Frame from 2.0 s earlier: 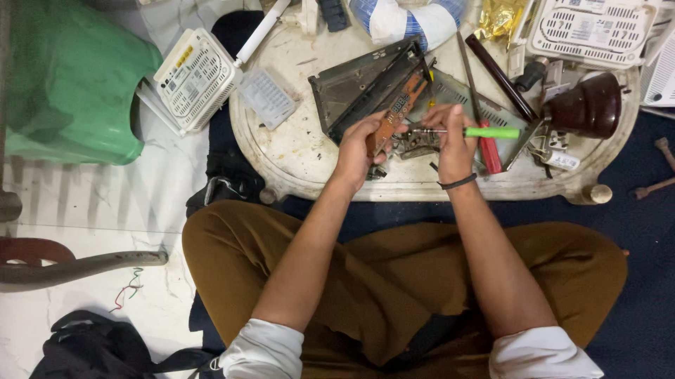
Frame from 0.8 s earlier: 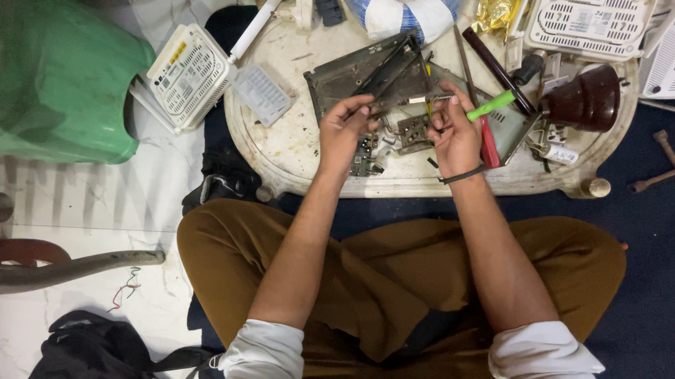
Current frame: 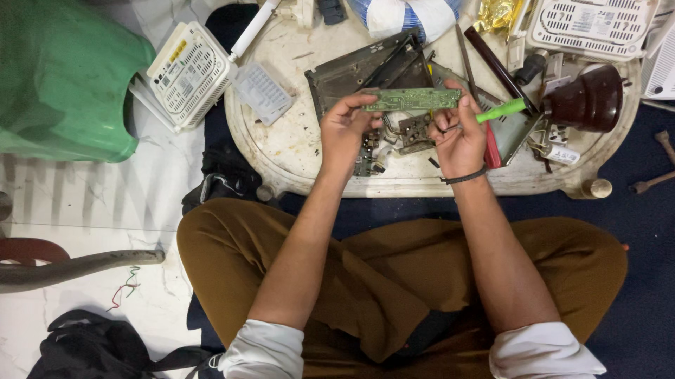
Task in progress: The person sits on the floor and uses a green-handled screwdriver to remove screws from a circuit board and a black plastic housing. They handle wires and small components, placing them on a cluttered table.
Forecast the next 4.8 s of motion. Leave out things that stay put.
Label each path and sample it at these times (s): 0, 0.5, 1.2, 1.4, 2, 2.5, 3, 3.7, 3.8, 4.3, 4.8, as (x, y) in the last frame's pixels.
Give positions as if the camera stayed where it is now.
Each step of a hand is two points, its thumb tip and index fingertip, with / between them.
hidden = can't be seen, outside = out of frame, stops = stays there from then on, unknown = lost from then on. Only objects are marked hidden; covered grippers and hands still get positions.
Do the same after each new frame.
green-handled screwdriver: (483, 117) (485, 118) (480, 122) (475, 123) (465, 122) (491, 124) (458, 136) (453, 134) (454, 134) (451, 135) (448, 134)
long narrow orange and green circuit board: (411, 99) (413, 98) (409, 103) (401, 103) (401, 147) (392, 140) (393, 142) (394, 147) stops
left hand: (371, 113)/(374, 101) (375, 114)/(376, 102) (370, 117)/(371, 100) (363, 112)/(362, 94) (398, 129)/(406, 123) (386, 125)/(396, 123) (396, 128)/(400, 111) (399, 132)/(405, 114) stops
right hand: (467, 97)/(448, 84) (471, 96)/(453, 82) (464, 100)/(448, 87) (453, 103)/(439, 91) (428, 109)/(428, 101) (497, 102)/(456, 94) (419, 118)/(419, 112) (417, 115)/(415, 114) (417, 116)/(416, 116) (413, 120)/(411, 119) (410, 122)/(409, 122)

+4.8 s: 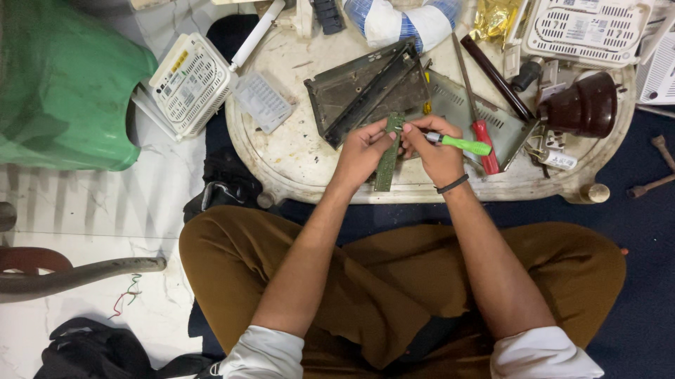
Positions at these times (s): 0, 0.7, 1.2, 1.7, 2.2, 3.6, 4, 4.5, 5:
left hand: (394, 135)/(403, 121) (393, 134)/(399, 118) (395, 136)/(401, 120) (395, 137)/(399, 120) (393, 140)/(395, 123) (377, 125)/(394, 111) (387, 132)/(400, 117) stops
right hand: (407, 128)/(406, 128) (407, 127)/(405, 125) (402, 130)/(403, 132) (403, 129)/(405, 129) (399, 129)/(404, 133) (406, 127)/(410, 121) (409, 122)/(413, 120) (411, 120)/(414, 126) (416, 119)/(420, 122)

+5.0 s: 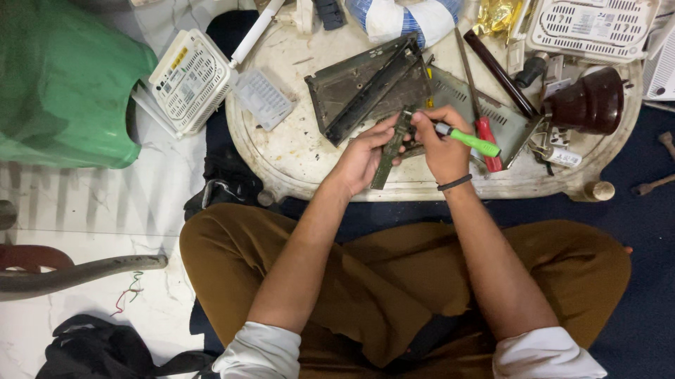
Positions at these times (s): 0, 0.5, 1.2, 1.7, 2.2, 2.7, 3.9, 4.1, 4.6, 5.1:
green-handled screwdriver: (454, 133) (461, 132) (435, 121) (450, 102) (469, 111) (427, 146) (436, 136) (434, 139) stops
long narrow orange and green circuit board: (392, 147) (389, 147) (379, 139) (402, 137) (388, 112) (383, 109) (392, 105) stops
left hand: (389, 131)/(402, 114) (384, 128)/(400, 114) (373, 120)/(382, 106) (386, 132)/(403, 141) (372, 119)/(393, 120) (370, 118)/(393, 113) (378, 122)/(397, 116) stops
right hand: (417, 117)/(421, 120) (427, 112)/(428, 118) (409, 118)/(401, 128) (421, 114)/(422, 113) (456, 118)/(438, 114) (396, 146)/(395, 138) (404, 129)/(403, 122) stops

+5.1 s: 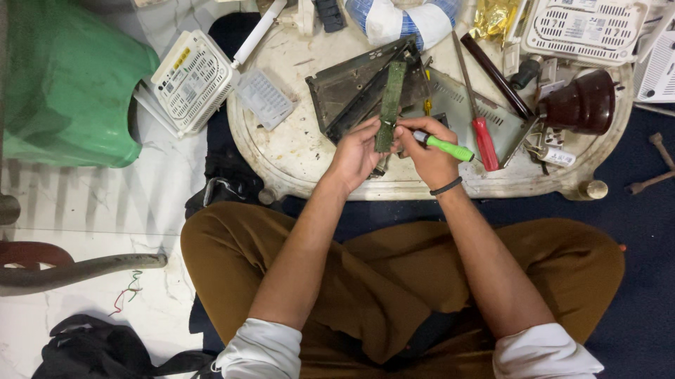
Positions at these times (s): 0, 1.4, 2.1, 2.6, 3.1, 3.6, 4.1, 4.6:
green-handled screwdriver: (430, 140) (444, 129) (439, 130) (438, 130) (440, 129) (439, 129) (440, 129) (433, 136)
long narrow orange and green circuit board: (390, 106) (400, 120) (400, 121) (400, 121) (401, 119) stops
left hand: (378, 122)/(397, 114) (394, 136)/(396, 121) (392, 135)/(395, 121) (395, 136)/(396, 122) (394, 135)/(396, 122) (395, 135)/(397, 120) (396, 135)/(398, 123) (389, 138)/(398, 115)
right hand: (400, 130)/(400, 124) (419, 116)/(418, 112) (411, 123)/(412, 115) (410, 125)/(416, 117) (411, 125)/(416, 120) (411, 126)/(416, 117) (410, 125)/(416, 119) (404, 130)/(405, 125)

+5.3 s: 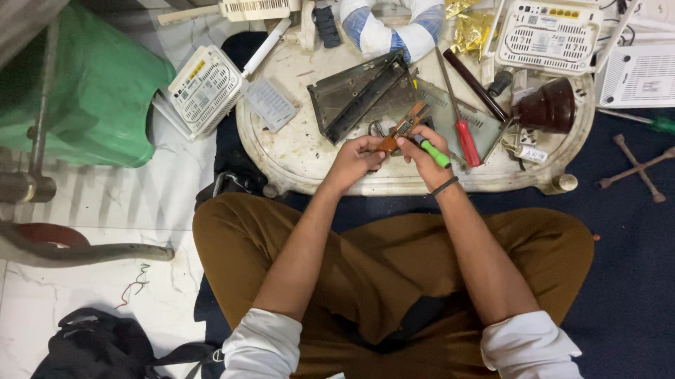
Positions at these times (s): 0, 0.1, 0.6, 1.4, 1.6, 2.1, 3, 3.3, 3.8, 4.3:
long narrow orange and green circuit board: (400, 131) (400, 131) (404, 133) (409, 119) (407, 118) (410, 117) (410, 114) stops
left hand: (383, 155)/(386, 144) (382, 156)/(385, 144) (379, 155)/(386, 142) (388, 151)/(391, 137) (387, 147)/(391, 136) (391, 148)/(393, 136) (386, 139)/(392, 131) stops
right hand: (400, 141)/(402, 140) (400, 143)/(402, 141) (402, 145)/(403, 143) (405, 137)/(405, 131) (395, 141)/(399, 136) (395, 139)/(399, 136) (400, 134)/(404, 133) (409, 129)/(408, 128) (398, 135)/(401, 133) (396, 137)/(398, 134)

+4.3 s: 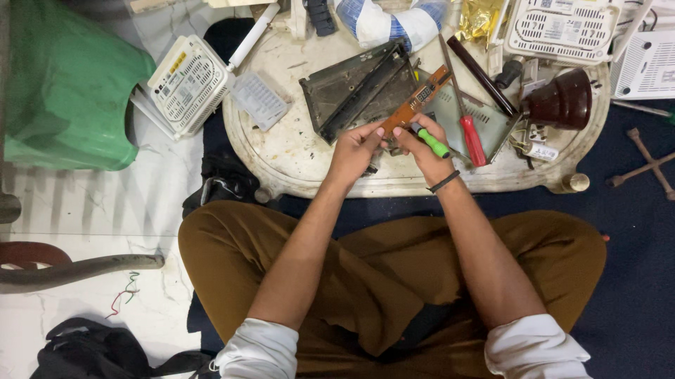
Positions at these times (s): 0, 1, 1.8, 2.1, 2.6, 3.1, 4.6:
green-handled screwdriver: (424, 135) (421, 134) (422, 135) (422, 134) (427, 132) (416, 141) (457, 133)
long narrow orange and green circuit board: (413, 103) (422, 105) (422, 105) (422, 105) (420, 106) (408, 114) (435, 115)
long black plastic panel: (363, 92) (363, 92) (363, 92) (363, 92) (363, 92) (363, 90) (350, 73)
left hand: (382, 132)/(390, 120) (382, 131)/(390, 121) (383, 132)/(390, 121) (384, 132)/(390, 122) (331, 106)/(331, 97) (335, 127)/(330, 110) (317, 117)/(319, 105)
right hand: (396, 131)/(398, 128) (393, 141)/(396, 126) (395, 137)/(396, 123) (394, 136)/(395, 124) (402, 127)/(397, 128) (392, 133)/(397, 144) (439, 118)/(448, 124)

